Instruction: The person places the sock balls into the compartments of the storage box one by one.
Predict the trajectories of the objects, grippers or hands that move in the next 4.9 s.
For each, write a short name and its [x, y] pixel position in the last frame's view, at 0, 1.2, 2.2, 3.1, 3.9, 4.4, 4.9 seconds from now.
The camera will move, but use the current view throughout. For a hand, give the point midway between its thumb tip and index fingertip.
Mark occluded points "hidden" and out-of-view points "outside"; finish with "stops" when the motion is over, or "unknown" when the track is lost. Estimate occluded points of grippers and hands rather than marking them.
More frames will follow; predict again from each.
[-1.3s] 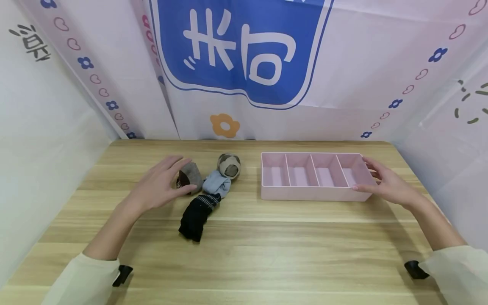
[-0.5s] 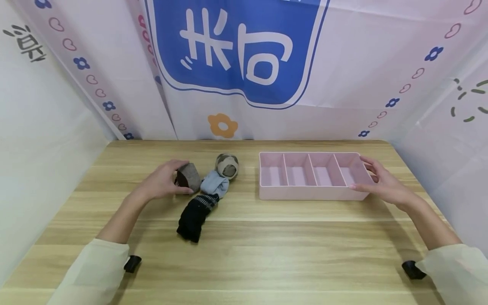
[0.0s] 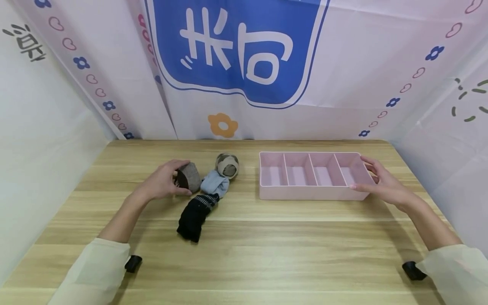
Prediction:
gray and brown sock ball: [188, 177] [195, 168] [228, 166] [254, 164] [274, 165] [288, 166] [305, 166]
left hand: [184, 176] [191, 167] [225, 165] [249, 164] [269, 164] [283, 165] [299, 165]

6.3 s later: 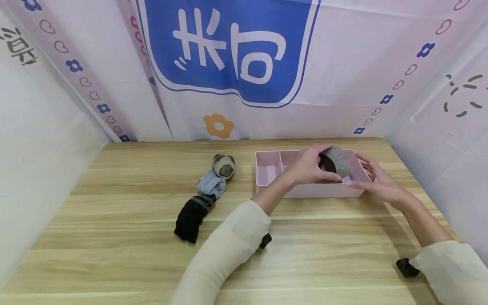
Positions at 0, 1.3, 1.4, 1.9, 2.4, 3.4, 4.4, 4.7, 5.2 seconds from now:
gray and brown sock ball: [334, 162] [355, 165] [355, 165] [352, 169] [353, 170] [347, 171] stops
left hand: [331, 161] [351, 165] [351, 166] [347, 169] [346, 172] [323, 169] [236, 158] [218, 165] [208, 176]

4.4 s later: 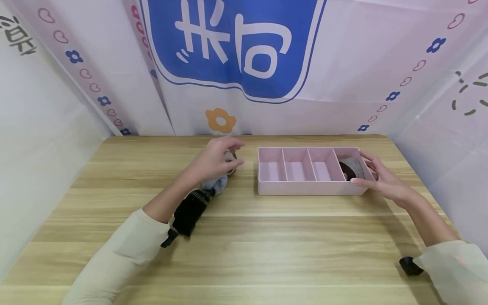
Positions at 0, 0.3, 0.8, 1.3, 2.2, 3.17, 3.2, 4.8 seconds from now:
light blue sock ball: [216, 184] [216, 184] [216, 180] [216, 180] [212, 177] [205, 170] [205, 170] [220, 166]
left hand: [238, 154] [220, 161] [209, 172] [209, 175] [205, 171] [199, 165] [199, 164] [214, 158]

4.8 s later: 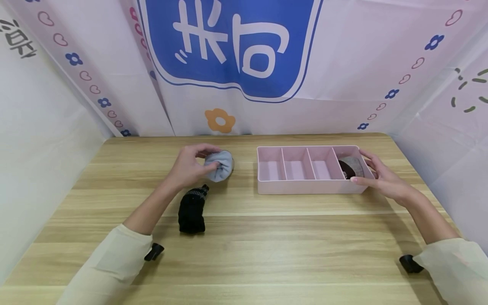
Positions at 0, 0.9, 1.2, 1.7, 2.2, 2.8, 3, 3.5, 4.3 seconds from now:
light blue sock ball: [219, 166] [232, 167] [239, 167] [256, 165] [269, 164] [289, 163] [296, 163] [311, 163] [324, 160]
left hand: [213, 158] [228, 160] [235, 159] [251, 158] [264, 156] [286, 154] [291, 154] [307, 154] [320, 151]

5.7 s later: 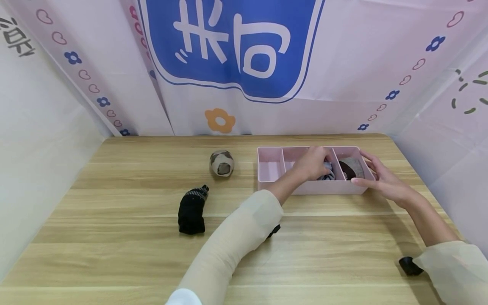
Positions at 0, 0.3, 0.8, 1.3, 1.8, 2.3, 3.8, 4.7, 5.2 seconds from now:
black sock roll with striped cuff: [192, 211] [192, 211] [192, 211] [192, 211] [192, 211] [192, 211] [192, 212] [193, 211] [203, 204]
left hand: [324, 168] [324, 169] [310, 156] [273, 146] [246, 158] [219, 175] [193, 208] [193, 205] [200, 198]

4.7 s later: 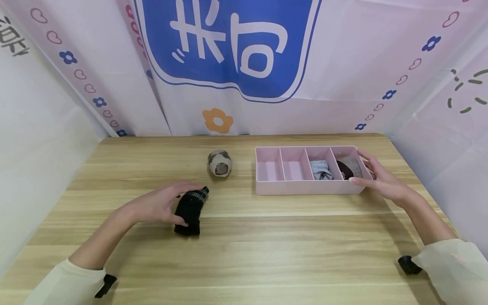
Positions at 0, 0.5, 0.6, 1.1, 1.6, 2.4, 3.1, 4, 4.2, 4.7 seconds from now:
black sock roll with striped cuff: [190, 211] [199, 205] [203, 202] [225, 188] [247, 177] [268, 167] [279, 163] [291, 163] [293, 163] [296, 163]
left hand: [190, 205] [198, 198] [201, 194] [220, 181] [240, 171] [262, 161] [273, 158] [284, 157] [287, 157] [289, 156]

